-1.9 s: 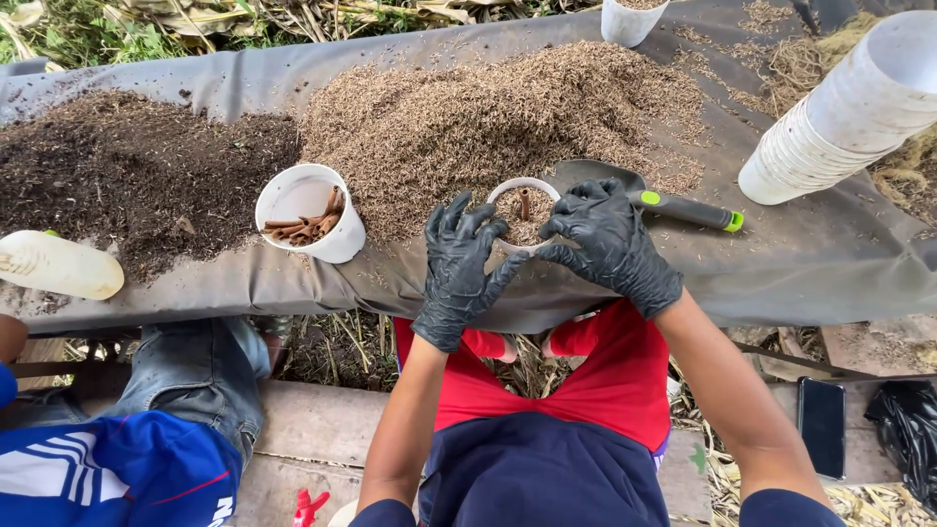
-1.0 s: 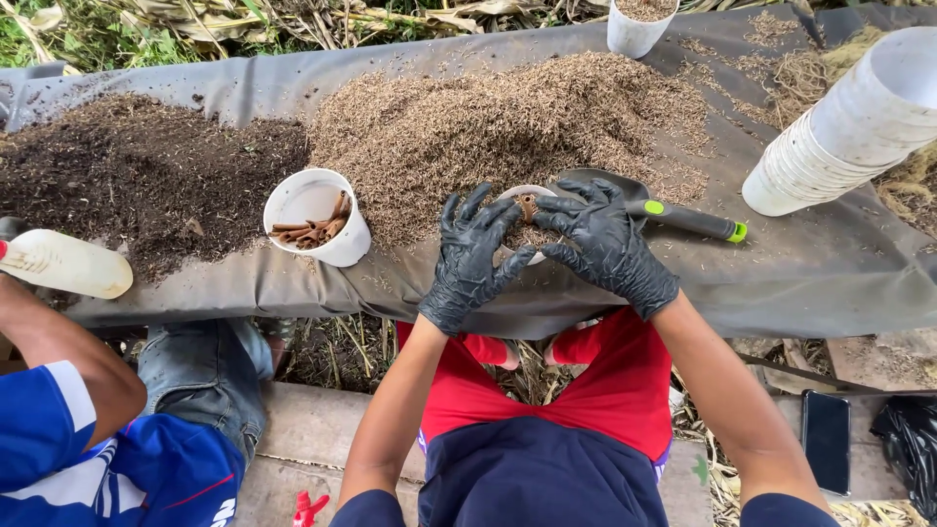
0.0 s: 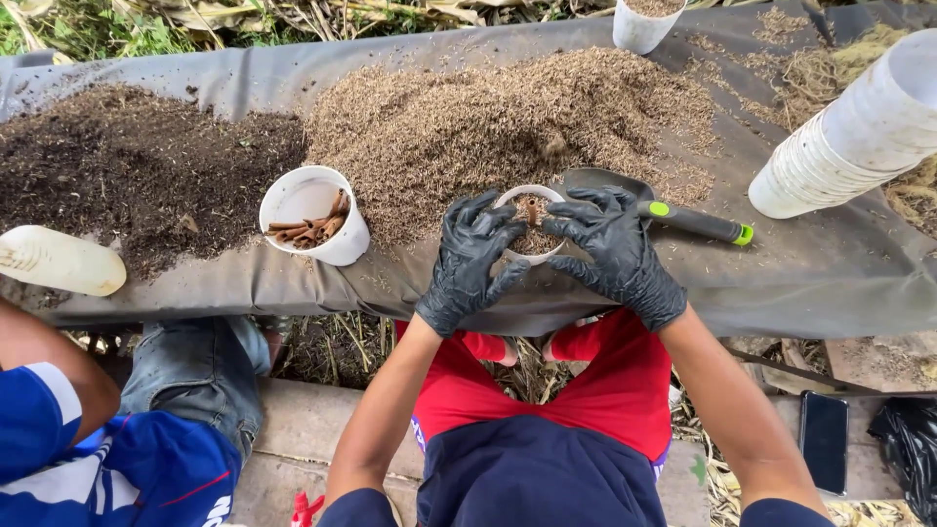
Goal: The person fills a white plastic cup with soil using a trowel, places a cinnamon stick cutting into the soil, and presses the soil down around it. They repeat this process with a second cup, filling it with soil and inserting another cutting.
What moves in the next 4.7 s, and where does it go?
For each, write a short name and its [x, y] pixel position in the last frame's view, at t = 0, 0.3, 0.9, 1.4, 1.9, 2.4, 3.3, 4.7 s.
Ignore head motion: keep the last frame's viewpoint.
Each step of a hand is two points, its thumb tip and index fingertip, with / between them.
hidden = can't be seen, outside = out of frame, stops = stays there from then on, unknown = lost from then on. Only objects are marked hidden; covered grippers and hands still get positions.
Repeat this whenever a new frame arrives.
left hand: [530, 269]/[528, 232] [536, 275]/[530, 242] [537, 285]/[526, 249] [539, 293]/[537, 244] [539, 286]/[532, 240] [540, 280]/[535, 235] [534, 261]/[524, 243] [535, 239]/[483, 194]
right hand: [549, 267]/[547, 229] [545, 277]/[545, 241] [545, 278]/[546, 247] [541, 277]/[542, 247] [540, 272]/[546, 244] [542, 272]/[542, 236] [545, 266]/[559, 253] [548, 243]/[541, 199]

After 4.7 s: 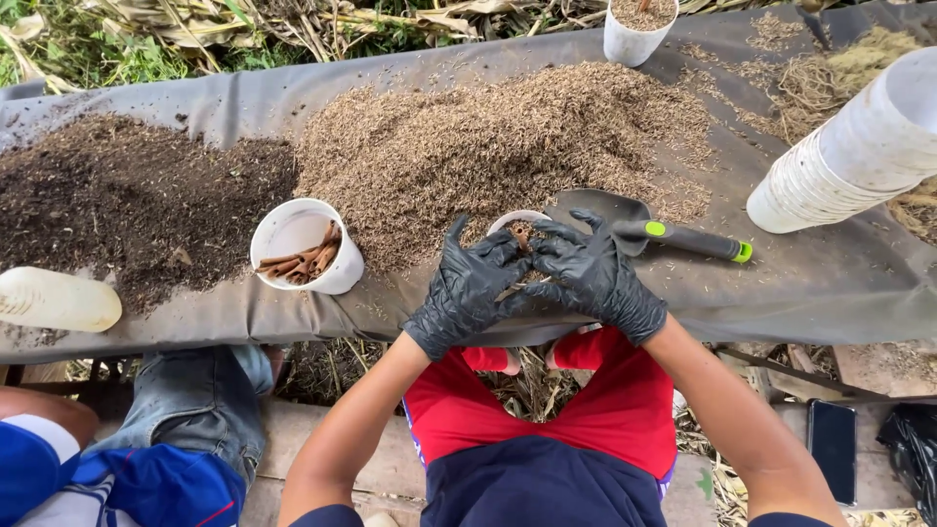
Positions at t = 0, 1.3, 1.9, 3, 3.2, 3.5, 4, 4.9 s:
left hand: [530, 260]/[475, 215] [525, 291]/[513, 241] [523, 276]/[521, 225] [520, 288]/[504, 261] [526, 289]/[511, 276] [521, 290]/[522, 263] [532, 288]/[516, 276] [528, 287]/[521, 265]
right hand: [541, 273]/[533, 225] [542, 284]/[534, 236] [531, 300]/[522, 241] [535, 292]/[553, 266] [528, 292]/[542, 270] [547, 269]/[539, 282] [545, 274]/[539, 284] [528, 304]/[543, 272]

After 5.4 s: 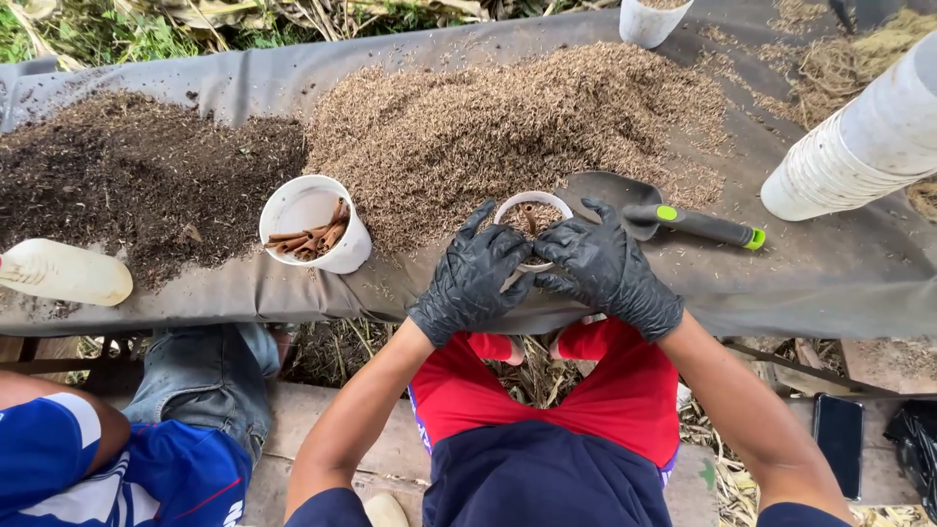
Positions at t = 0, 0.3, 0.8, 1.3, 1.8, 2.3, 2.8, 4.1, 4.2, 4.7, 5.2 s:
left hand: [533, 274]/[529, 249] [534, 277]/[520, 227] [536, 272]/[518, 232] [539, 265]/[511, 219] [537, 271]/[525, 215] [543, 285]/[539, 222] [527, 250]/[515, 218] [529, 276]/[523, 251] [536, 281]/[532, 253] [540, 279]/[542, 249] [536, 271]/[538, 247]
right hand: [533, 287]/[548, 254] [553, 275]/[553, 225] [549, 276]/[551, 226] [547, 273]/[563, 242] [553, 260]/[557, 227] [563, 236]/[536, 208] [567, 242]/[542, 213] [634, 242]/[634, 231] [659, 234]/[663, 220] [686, 221]/[688, 205] [712, 218]/[683, 202]

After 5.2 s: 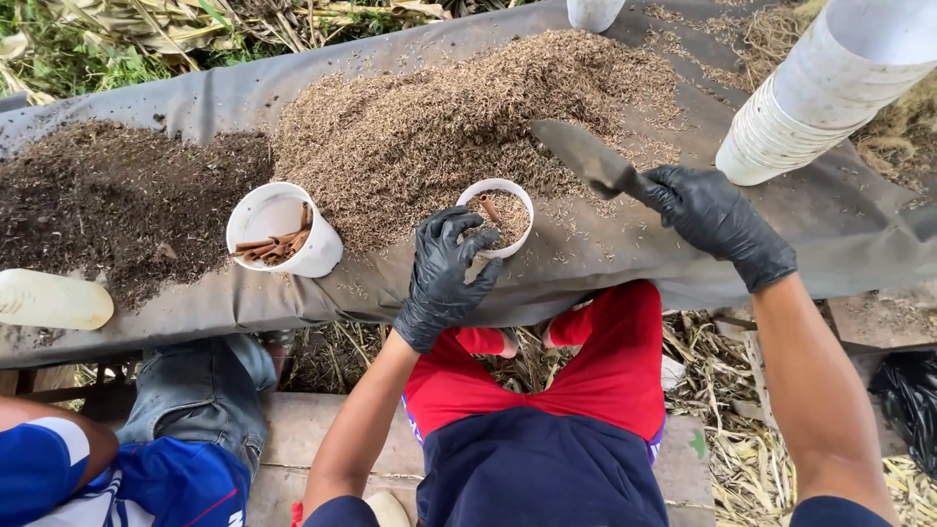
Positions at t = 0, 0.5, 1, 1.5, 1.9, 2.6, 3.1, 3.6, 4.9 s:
white plastic cup with soil and a cinnamon stick: [493, 218] [495, 219] [495, 221] [496, 224] [497, 227] [503, 230] [508, 228] [508, 230] [497, 224]
dark garden trowel with green accents: [622, 176] [678, 229] [609, 179] [627, 171] [602, 183] [598, 164] [607, 155] [630, 207] [644, 179]
left hand: [495, 256]/[494, 231] [493, 257]/[479, 214] [487, 259]/[461, 203] [510, 255]/[463, 194] [509, 258]/[458, 201] [519, 257]/[462, 202] [530, 257]/[467, 195] [534, 258]/[470, 198] [518, 254]/[451, 198]
right hand: [664, 190]/[634, 176] [701, 242]/[694, 216] [615, 181]/[621, 162] [650, 170]/[643, 143] [629, 170]/[619, 155] [655, 148]/[617, 143] [648, 140]/[634, 141] [632, 220]/[640, 207] [664, 185]/[658, 160]

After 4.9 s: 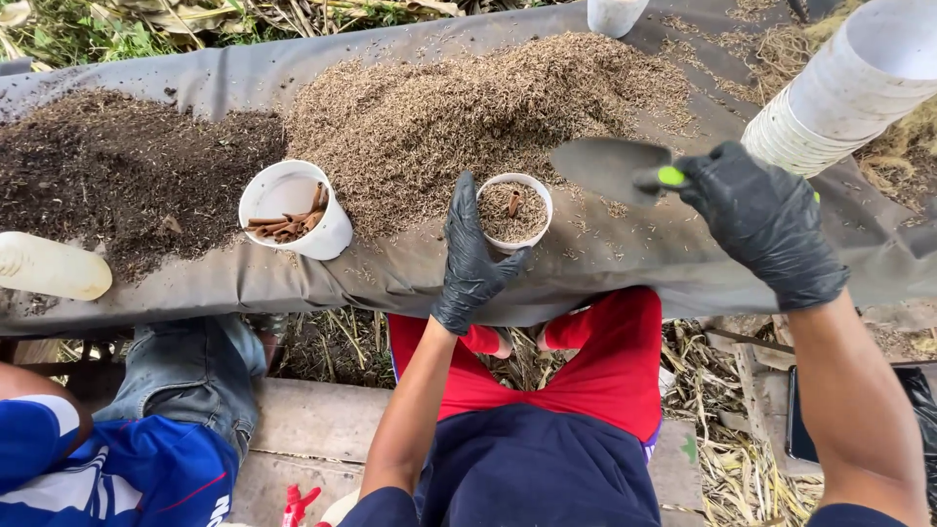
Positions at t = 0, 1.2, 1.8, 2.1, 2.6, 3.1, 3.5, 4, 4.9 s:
white plastic cup with soil and a cinnamon stick: [512, 212] [517, 217] [510, 212] [534, 227] [519, 219] [520, 221] [522, 221] [526, 215] [518, 219]
dark garden trowel with green accents: [662, 176] [629, 193] [663, 213] [610, 193] [624, 189] [642, 197] [632, 197] [672, 185] [649, 186]
left hand: [531, 244]/[470, 183] [538, 250]/[476, 183] [531, 244]/[472, 182] [550, 253]/[494, 187] [535, 244]/[474, 185] [548, 253]/[476, 196] [536, 252]/[477, 195] [544, 246]/[482, 190] [542, 247]/[475, 189]
right hand: [681, 182]/[677, 157] [659, 191]/[656, 170] [667, 228]/[659, 205] [613, 207]/[622, 191] [633, 201]/[641, 182] [662, 209]/[662, 180] [674, 189]/[631, 169] [686, 192]/[656, 175] [671, 199]/[665, 173]

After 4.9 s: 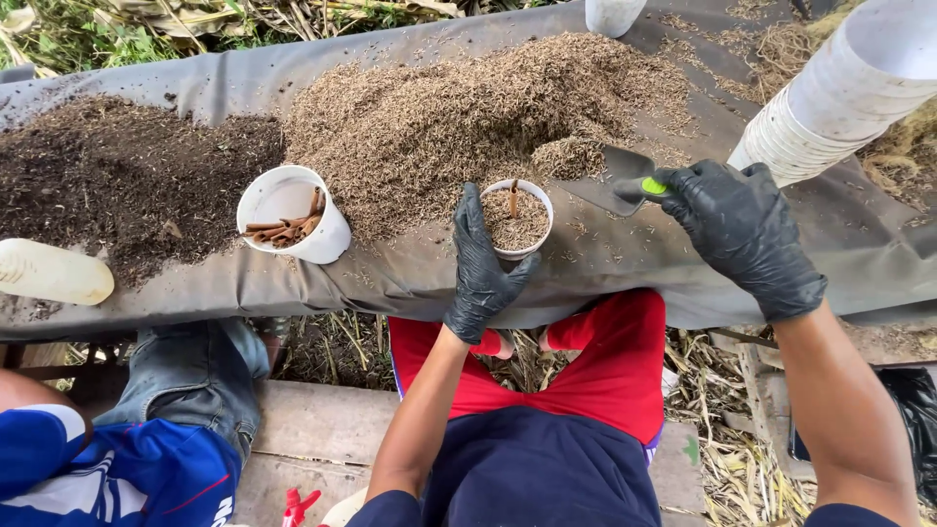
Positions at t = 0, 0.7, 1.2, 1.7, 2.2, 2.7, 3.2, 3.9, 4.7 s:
white plastic cup with soil and a cinnamon stick: [514, 220] [515, 221] [515, 219] [516, 219] [532, 227] stops
dark garden trowel with green accents: [646, 186] [623, 192] [624, 186] [633, 163] [621, 181] [620, 184] [636, 208] [643, 215] [622, 190]
left hand: [538, 248]/[470, 190] [540, 248]/[479, 187] [541, 245]/[484, 184] [537, 248]/[479, 182] [548, 257]/[495, 189] [543, 257]/[493, 185] [539, 262]/[526, 199] [527, 258]/[518, 200] [523, 260]/[507, 199]
right hand: [668, 199]/[662, 173] [663, 182]/[608, 167] [674, 173]/[606, 160] [642, 168]/[661, 156] [649, 183]/[643, 163] [642, 195]/[641, 165] [665, 211]/[654, 188] [655, 214]/[681, 214] [622, 198]/[617, 187]

